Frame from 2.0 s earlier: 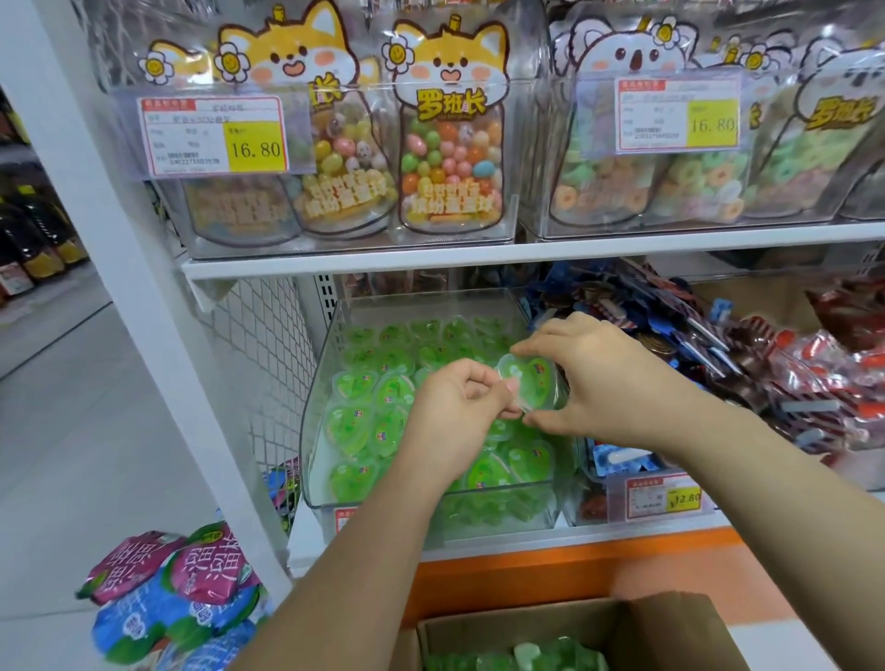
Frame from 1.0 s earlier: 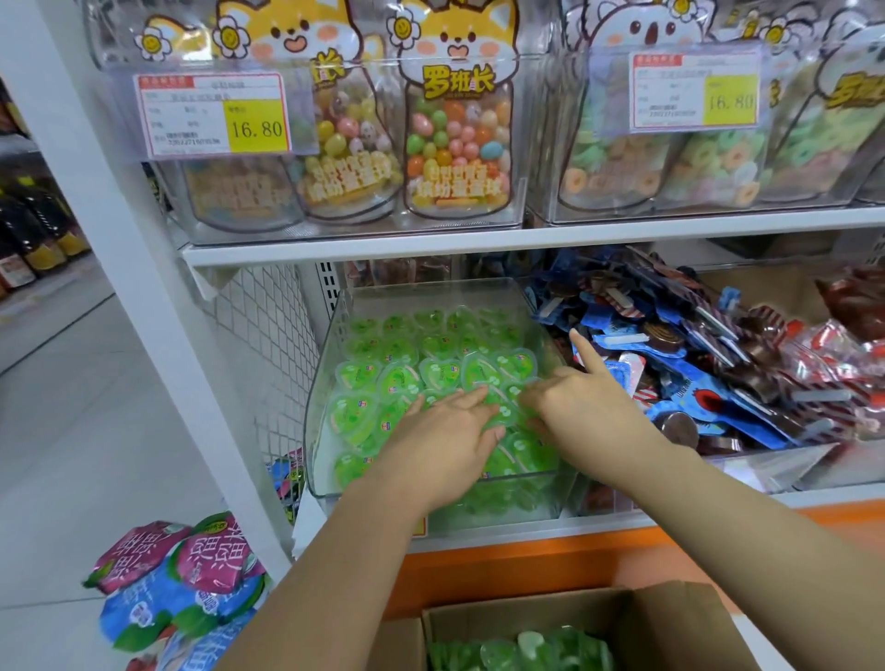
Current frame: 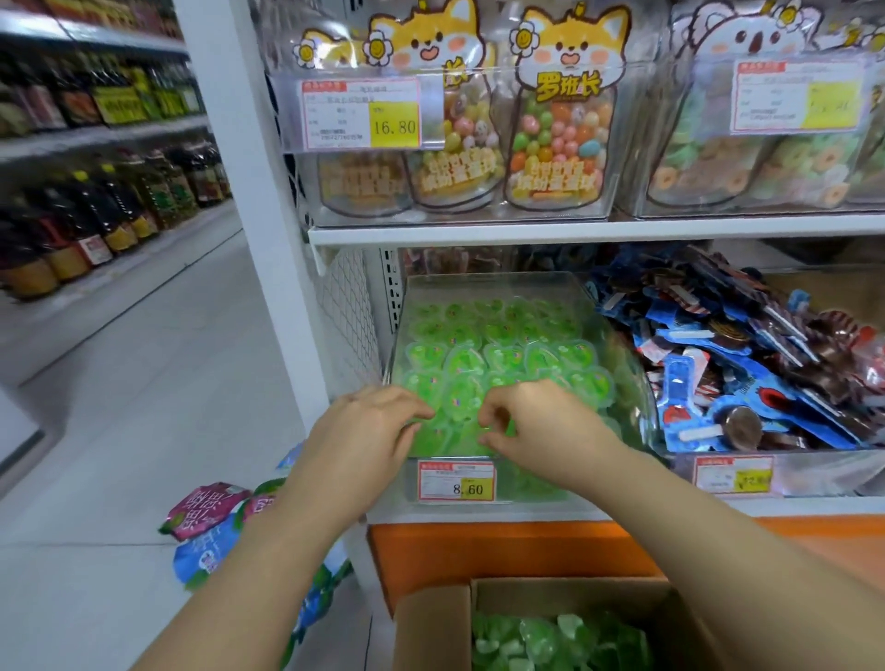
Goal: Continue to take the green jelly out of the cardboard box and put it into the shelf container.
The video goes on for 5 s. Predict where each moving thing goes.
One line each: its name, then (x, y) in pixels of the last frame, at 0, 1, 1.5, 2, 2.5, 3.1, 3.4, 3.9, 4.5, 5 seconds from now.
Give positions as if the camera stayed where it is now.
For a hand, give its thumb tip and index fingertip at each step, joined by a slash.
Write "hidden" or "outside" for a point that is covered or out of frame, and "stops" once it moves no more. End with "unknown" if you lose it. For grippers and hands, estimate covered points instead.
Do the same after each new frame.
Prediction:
green jelly cup: (459, 398) (428, 398) (420, 425) (430, 433) (415, 421) stops
small handful of green jelly cups: hidden hidden hidden hidden hidden outside outside outside (531, 652) (551, 619)
left hand: (415, 433)/(433, 420) (403, 381)/(413, 370) (401, 415)/(406, 403) (410, 440)/(414, 427) (545, 597)/(554, 587) outside outside/(556, 659) outside (552, 655)/(530, 624) (577, 638)/(562, 598)
right hand: (476, 425)/(477, 418) (447, 393)/(452, 383) (434, 410)/(436, 402) (442, 404)/(454, 393) (618, 616)/(615, 599) outside/(601, 656) outside/(584, 663) outside outside (636, 667)/outside

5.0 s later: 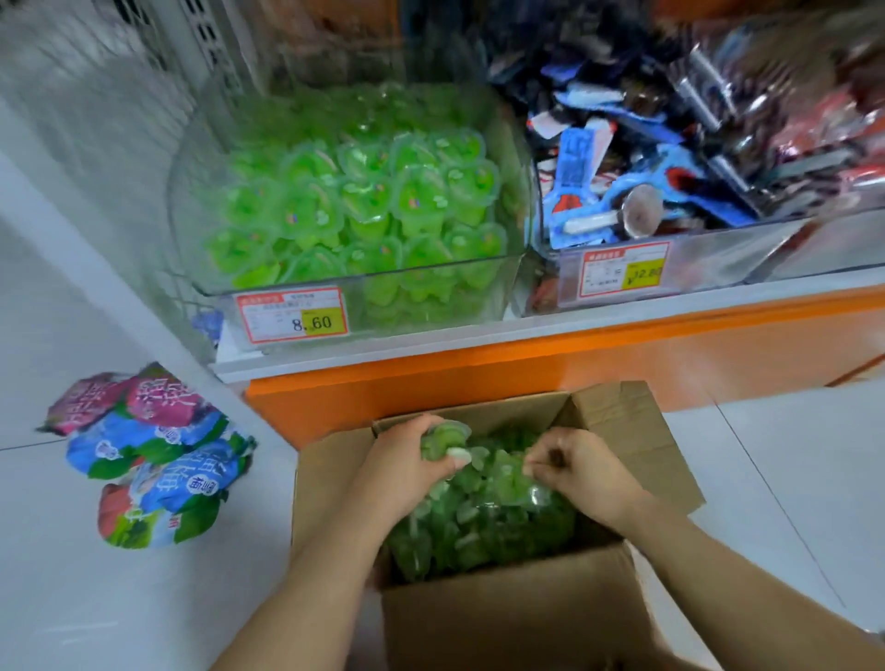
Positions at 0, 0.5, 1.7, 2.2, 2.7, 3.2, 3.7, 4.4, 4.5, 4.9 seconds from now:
small handful of green jelly cups: (447, 443) (425, 345) (352, 113) (344, 104) hidden hidden hidden hidden hidden hidden
green jelly cup: hidden hidden hidden hidden (254, 84) (292, 198) (296, 246) (299, 240) (302, 242) (307, 245)
left hand: (469, 455)/(457, 423) (431, 386)/(410, 296) (312, 142)/(334, 67) (303, 147)/(325, 70) (221, 99)/(224, 67) (228, 145)/(253, 111) (248, 227)/(278, 207) (281, 221)/(293, 179) (285, 253)/(295, 220) (287, 279)/(290, 246)
right hand: (526, 469)/(532, 474) (526, 337)/(543, 339) (417, 134)/(415, 132) (421, 128)/(423, 118) (267, 111)/(295, 119) (307, 191)/(325, 211) (322, 229)/(325, 250) (307, 194)/(272, 168) (303, 209)/(276, 171) (300, 211)/(277, 180)

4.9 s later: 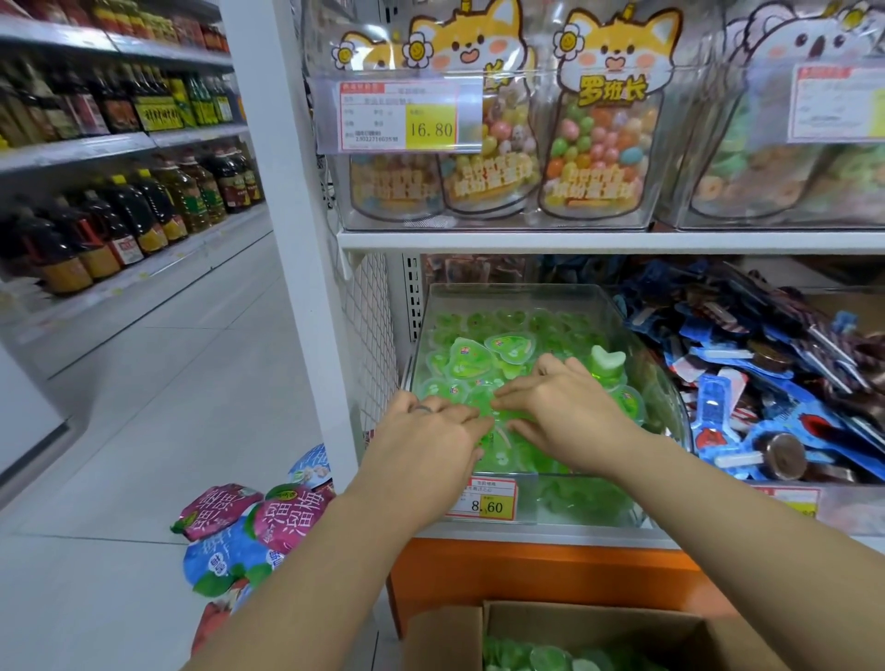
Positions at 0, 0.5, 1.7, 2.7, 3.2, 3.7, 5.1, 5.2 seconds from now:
heart-shaped green jelly cup: (510, 347) (510, 347) (518, 344) (553, 378) (542, 441) (538, 441) hidden hidden
heart-shaped green jelly cup: (607, 365) (607, 365) (607, 365) (607, 365) (607, 365) (607, 365) (630, 407) (635, 418)
left hand: (474, 464)/(482, 440) (471, 463)/(483, 440) (484, 422)/(510, 407) (535, 381)/(537, 384) (524, 489)/(511, 415) (514, 489)/(510, 413) (596, 393)/(592, 402) (597, 397)/(597, 405)
right hand: (494, 416)/(475, 388) (512, 356)/(512, 320) (508, 354)/(510, 324) (572, 383)/(570, 384) (560, 437)/(561, 431) (554, 439)/(559, 435) (597, 421)/(602, 338) (597, 452)/(585, 361)

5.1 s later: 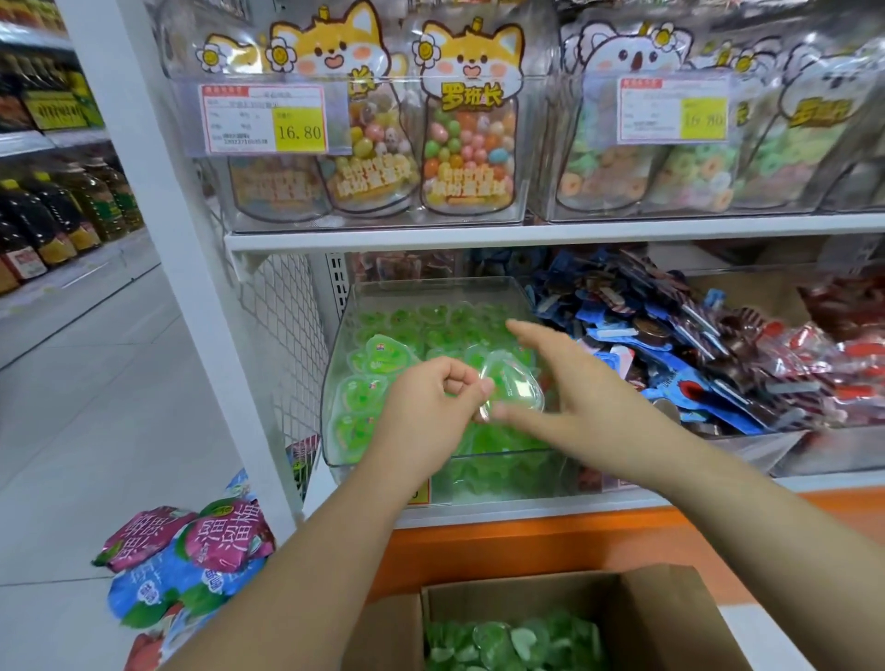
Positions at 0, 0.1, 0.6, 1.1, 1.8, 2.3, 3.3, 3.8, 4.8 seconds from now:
heart-shaped green jelly cup: (509, 386) (513, 395) (508, 423) (501, 427) (482, 422) stops
heart-shaped green jelly cup: (389, 354) (389, 354) (389, 354) (389, 354) (392, 353) (467, 319) (538, 424) (530, 419) (532, 402)
left hand: (493, 376)/(489, 385) (496, 380)/(494, 388) (456, 417)/(466, 381) (455, 418)/(465, 387) (336, 393)/(343, 371) (440, 346)/(433, 297) (512, 433)/(526, 398) (506, 429)/(516, 395) (492, 630)/(477, 587)
right hand: (488, 402)/(495, 326) (493, 431)/(481, 348) (488, 448)/(483, 386) (478, 455)/(474, 392) (406, 346)/(404, 341) (482, 327)/(488, 331) (534, 446)/(539, 425) (545, 443)/(544, 415) outside/(579, 598)

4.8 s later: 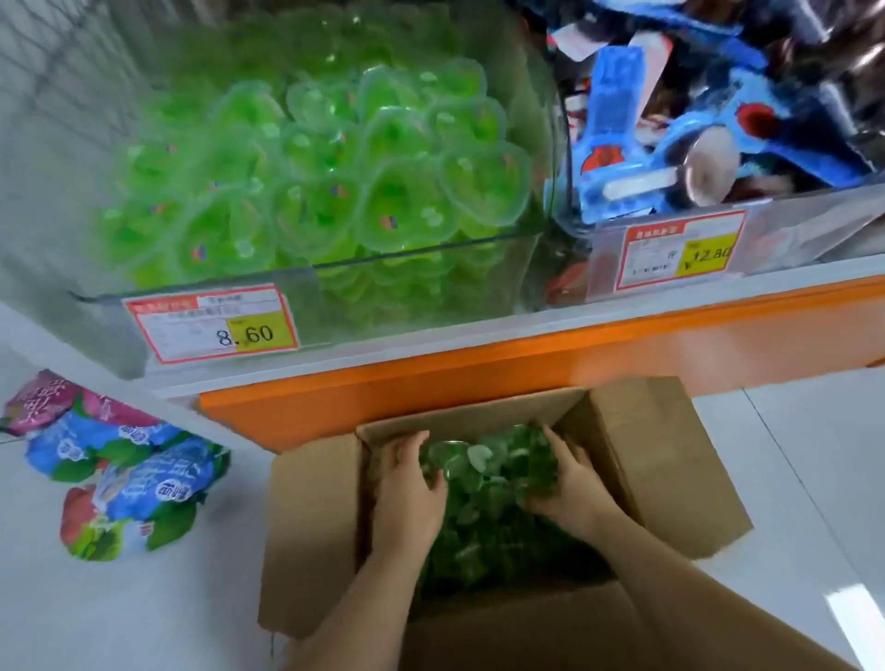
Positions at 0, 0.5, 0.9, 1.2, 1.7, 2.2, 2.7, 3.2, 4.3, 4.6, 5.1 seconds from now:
large handful of green jelly cups: (487, 463) (479, 458) (483, 456) (481, 462) (475, 462) (487, 463) (490, 481) (509, 451) (351, 145) (350, 155) (337, 157)
left hand: (441, 460)/(425, 420) (456, 475)/(416, 438) (467, 480)/(447, 435) (473, 475)/(443, 443) (478, 462)/(458, 440) (491, 459)/(478, 434) (502, 486)/(501, 439) (508, 503)/(510, 424) (299, 159)/(255, 20) (301, 165)/outside (299, 160)/outside
right hand: (513, 492)/(539, 418) (507, 478)/(529, 416) (494, 464)/(520, 421) (504, 484)/(509, 430) (482, 477)/(494, 431) (493, 483)/(494, 437) (491, 514)/(478, 454) (531, 515)/(506, 431) (359, 176)/(291, 16) (342, 186)/(284, 47) (271, 169)/outside

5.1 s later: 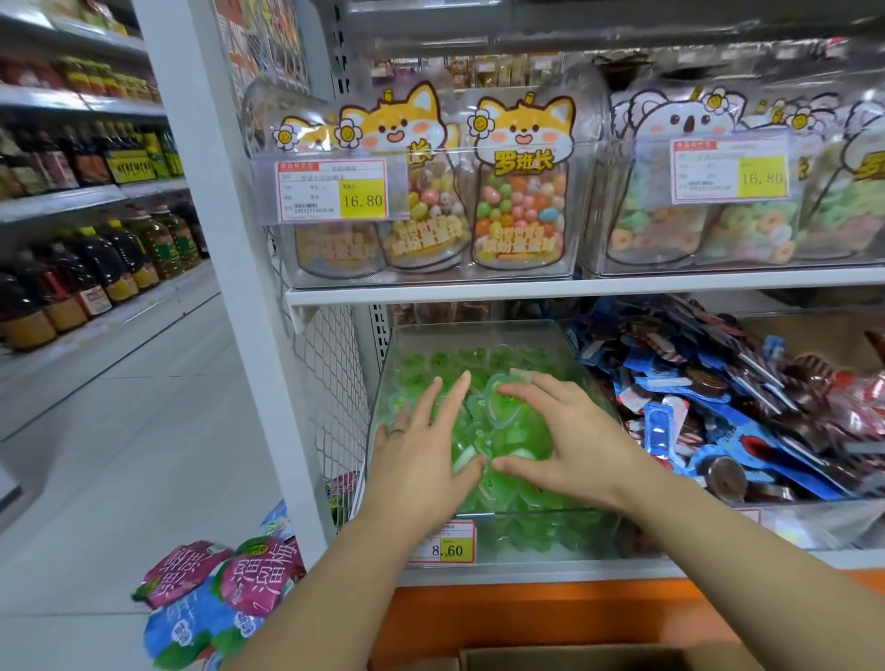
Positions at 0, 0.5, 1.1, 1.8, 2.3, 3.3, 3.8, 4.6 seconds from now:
large handful of green jelly cups: (491, 434) (495, 442) (501, 452) stops
heart-shaped green jelly cup: hidden (516, 394) (536, 388) (439, 350) (412, 342) stops
green jelly cup: hidden hidden hidden hidden hidden (432, 368) (442, 352) (436, 348)
left hand: (487, 448)/(463, 364) (494, 457)/(467, 366) (500, 414)/(494, 388) (406, 362)/(406, 342) (379, 368)/(390, 342) (390, 369)/(398, 344) (411, 372)/(416, 334) (418, 376)/(423, 341)
right hand: (488, 463)/(490, 379) (496, 431)/(501, 373) (542, 399)/(529, 358) (455, 345)/(455, 354) (425, 341)/(422, 351) (442, 360)/(444, 365) (462, 343)/(462, 345) (445, 354)/(443, 355)

